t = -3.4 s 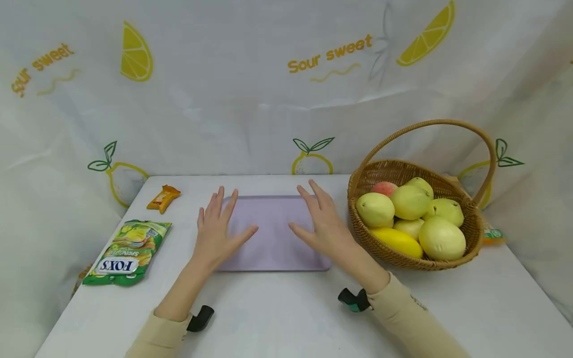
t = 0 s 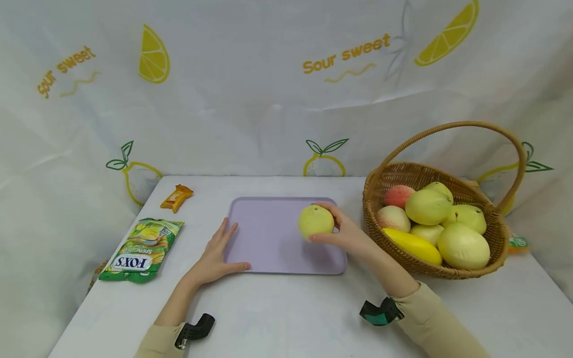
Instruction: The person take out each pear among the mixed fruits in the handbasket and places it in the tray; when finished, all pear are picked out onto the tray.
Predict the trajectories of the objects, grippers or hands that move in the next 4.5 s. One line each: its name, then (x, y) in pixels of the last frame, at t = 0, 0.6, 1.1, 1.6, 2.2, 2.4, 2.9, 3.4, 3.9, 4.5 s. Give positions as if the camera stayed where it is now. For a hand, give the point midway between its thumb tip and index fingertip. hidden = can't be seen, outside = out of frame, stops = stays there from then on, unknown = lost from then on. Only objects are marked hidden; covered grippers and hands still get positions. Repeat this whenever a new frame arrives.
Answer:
small yellow-green pear: (316, 223) (294, 222) (276, 217) (263, 210) (250, 205) stops
right hand: (319, 221) (296, 220) (279, 215) (266, 207) (253, 203) (250, 202) (252, 203) (263, 203) (277, 211) (299, 220)

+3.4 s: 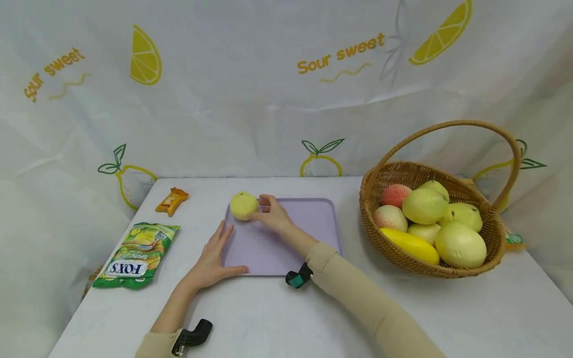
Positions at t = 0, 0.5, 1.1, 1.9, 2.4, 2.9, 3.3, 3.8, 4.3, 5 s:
round yellow-green pear: (424, 206) (424, 206) (424, 206) (424, 206) (424, 206) (424, 206) (424, 206) (425, 206) (418, 202) (402, 205)
right hand: (260, 205) (274, 213) (296, 221) (353, 222) (402, 202) (422, 192) (428, 203) (426, 205) (422, 199) (408, 200)

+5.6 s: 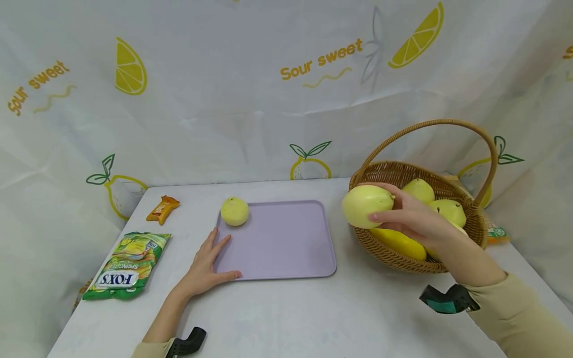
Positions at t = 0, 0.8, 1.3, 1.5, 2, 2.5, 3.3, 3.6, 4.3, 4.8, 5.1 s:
round yellow-green pear: (367, 206) (323, 214) (305, 222) (300, 224) (292, 224) (285, 219) (276, 209) stops
right hand: (372, 201) (328, 210) (310, 218) (304, 219) (298, 219) (289, 215) (281, 205) (281, 204) (285, 209) (296, 216) (299, 225)

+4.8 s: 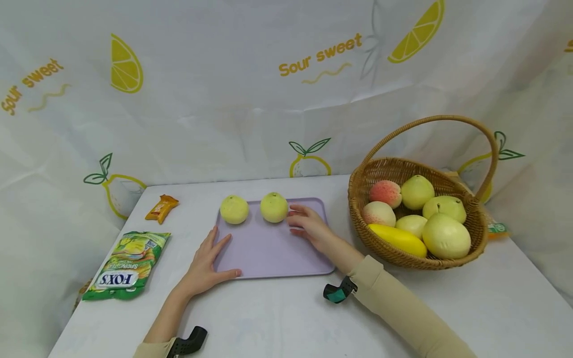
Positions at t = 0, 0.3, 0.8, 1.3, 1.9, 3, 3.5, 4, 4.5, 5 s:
pale yellow pear with long stem: (446, 237) (446, 237) (446, 237) (446, 237) (446, 237) (446, 237) (446, 237) (443, 235) (431, 227) (413, 219)
right hand: (295, 214) (299, 223) (312, 236) (329, 248) (365, 243) (443, 209) (435, 220) (441, 233) (431, 225) (418, 213)

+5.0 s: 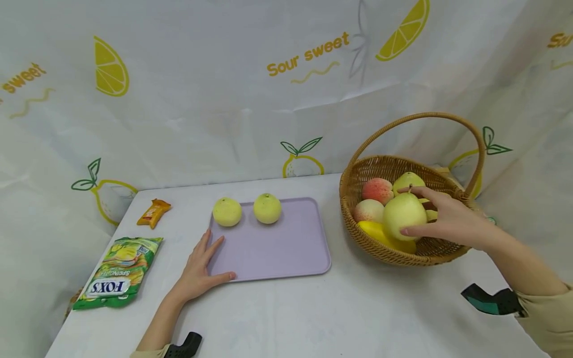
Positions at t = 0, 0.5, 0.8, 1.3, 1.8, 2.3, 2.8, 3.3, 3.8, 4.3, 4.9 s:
pale yellow pear with long stem: (405, 217) (389, 215) (382, 212) (359, 213) (325, 223) (308, 234) (304, 232) (303, 220) (303, 209) stops
right hand: (410, 211) (401, 206) (393, 205) (366, 208) (332, 220) (312, 231) (308, 228) (310, 216) (308, 206) stops

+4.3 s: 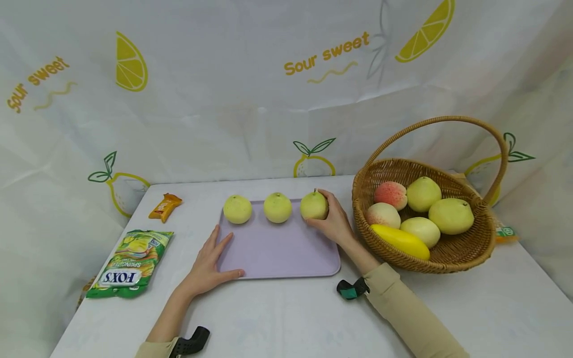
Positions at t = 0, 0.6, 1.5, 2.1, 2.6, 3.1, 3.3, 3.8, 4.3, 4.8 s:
right hand: (320, 205) (322, 205) (325, 221) (334, 239) (351, 247) (390, 222) (404, 206) (428, 178) (430, 176) (428, 188)

